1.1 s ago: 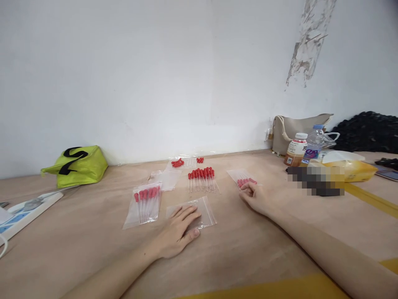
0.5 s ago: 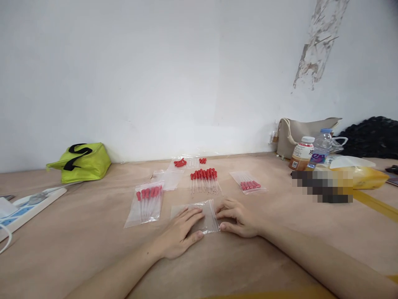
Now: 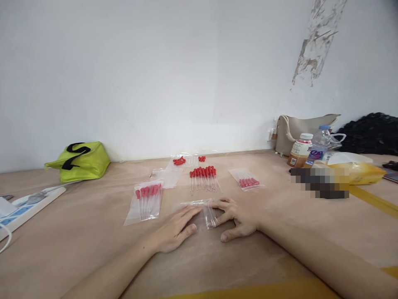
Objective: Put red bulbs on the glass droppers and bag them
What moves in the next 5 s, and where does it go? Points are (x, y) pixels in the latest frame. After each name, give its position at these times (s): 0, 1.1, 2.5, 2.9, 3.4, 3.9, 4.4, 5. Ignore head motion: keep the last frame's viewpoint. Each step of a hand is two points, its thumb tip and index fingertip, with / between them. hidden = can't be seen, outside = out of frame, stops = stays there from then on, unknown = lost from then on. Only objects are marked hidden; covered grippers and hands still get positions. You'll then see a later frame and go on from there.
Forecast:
clear zip bag: (199, 215) (209, 216) (208, 213) stops
glass dropper with red bulb: hidden (214, 178) (216, 208) (209, 215) stops
glass dropper with red bulb: hidden hidden hidden hidden hidden (217, 180) (233, 176) (231, 196)
right hand: (226, 244)/(211, 227) (210, 168)/(211, 170) (230, 197)/(233, 196) (221, 212)/(224, 211) (225, 183)/(226, 180) (219, 182)/(219, 181) (231, 177)/(234, 168) (235, 188)/(236, 186)

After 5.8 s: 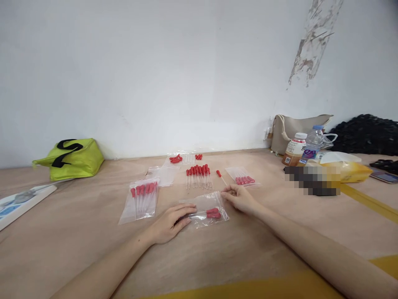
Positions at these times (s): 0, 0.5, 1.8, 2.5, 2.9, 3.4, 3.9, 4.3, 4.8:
glass dropper with red bulb: (222, 179) hidden (219, 201) (201, 204) stops
glass dropper with red bulb: hidden hidden hidden hidden (210, 175) (212, 172) (231, 189) (217, 197) (204, 208)
left hand: (190, 220)/(199, 211) (189, 220)/(199, 213) (189, 220)/(197, 203) (189, 219)/(198, 211) (189, 220)/(199, 210) stops

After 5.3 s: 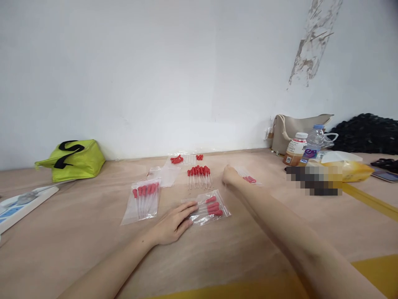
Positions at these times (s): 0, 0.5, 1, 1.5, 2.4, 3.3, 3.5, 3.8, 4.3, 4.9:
clear zip bag: (206, 208) (206, 208) (207, 208) (206, 209) (232, 184) (247, 175) stops
clear zip bag: hidden hidden hidden hidden hidden hidden (165, 175) (169, 174) (188, 205) (206, 212)
glass dropper with red bulb: (230, 183) (234, 186) (221, 195) (207, 204) hidden hidden hidden hidden hidden hidden
glass dropper with red bulb: hidden hidden hidden hidden hidden hidden hidden (209, 176) (212, 172) (237, 190)
left hand: (192, 221)/(201, 208) (192, 221)/(201, 209) (192, 221)/(202, 208) (192, 221)/(202, 211) (192, 220)/(202, 209) (174, 187)/(174, 186) (172, 183)/(169, 188) (171, 173)/(172, 179) (178, 231)/(183, 237) (191, 226)/(198, 209)
right hand: (222, 179)/(223, 171) (235, 180)/(241, 173) (228, 187)/(233, 184) (221, 196)/(221, 193) (244, 173)/(245, 177) (234, 180)/(233, 179) (211, 175)/(212, 173) (204, 172)/(208, 172) (208, 165)/(209, 170) (237, 183)/(243, 179)

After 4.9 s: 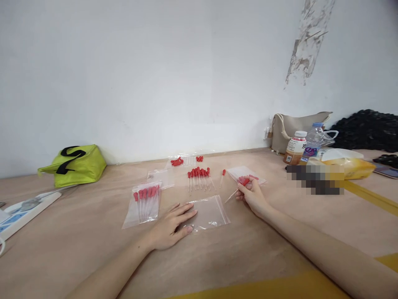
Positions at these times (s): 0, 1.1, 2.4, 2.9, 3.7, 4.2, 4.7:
glass dropper with red bulb: (236, 191) (215, 210) (210, 216) stops
glass dropper with red bulb: (223, 178) (223, 178) (227, 179) (234, 192) (209, 211) (207, 214) (207, 214)
left hand: (191, 228)/(198, 210) (191, 231)/(198, 211) (189, 225)/(198, 218) (190, 224)/(198, 217) (190, 225)/(197, 210) (190, 225)/(199, 217) (190, 225)/(199, 216)
right hand: (236, 184)/(243, 179) (225, 209)/(227, 207) (224, 178)/(226, 167) (234, 187)/(242, 181) (219, 208)/(221, 209) (217, 181)/(219, 181) unknown

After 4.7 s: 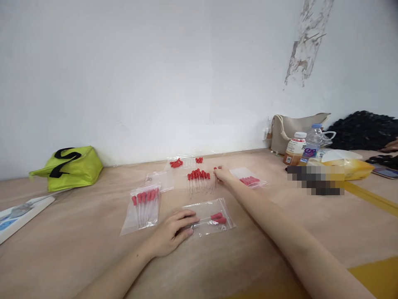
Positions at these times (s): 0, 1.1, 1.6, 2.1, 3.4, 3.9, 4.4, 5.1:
glass dropper with red bulb: hidden hidden hidden (210, 181) (209, 210) stops
left hand: (192, 230)/(201, 220) (193, 229)/(199, 211) (193, 230)/(200, 215) (192, 230)/(200, 217) (192, 229)/(199, 211) (192, 230)/(200, 215) stops

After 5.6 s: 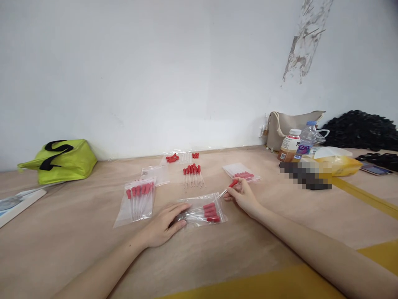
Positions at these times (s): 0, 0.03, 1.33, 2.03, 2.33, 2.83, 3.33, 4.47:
clear zip bag: (202, 210) (202, 210) (203, 209) (204, 208) (204, 209) (232, 168) (241, 173) (241, 173)
clear zip bag: (155, 175) (155, 175) (155, 175) (155, 175) (155, 175) (155, 175) (155, 175) (194, 219)
glass dropper with red bulb: (227, 189) (224, 190) (201, 203) (201, 203) (201, 203) hidden hidden hidden
left hand: (185, 221)/(192, 206) (185, 221)/(192, 206) (185, 221)/(196, 211) (185, 221)/(195, 211) (186, 221)/(195, 210) (184, 218)/(190, 201) (182, 211)/(185, 202) (186, 235)/(192, 217)
right hand: (227, 187)/(233, 182) (226, 188)/(231, 183) (224, 212)/(219, 198) (218, 212)/(220, 203) (216, 185)/(218, 198) (242, 162)/(242, 166) unknown

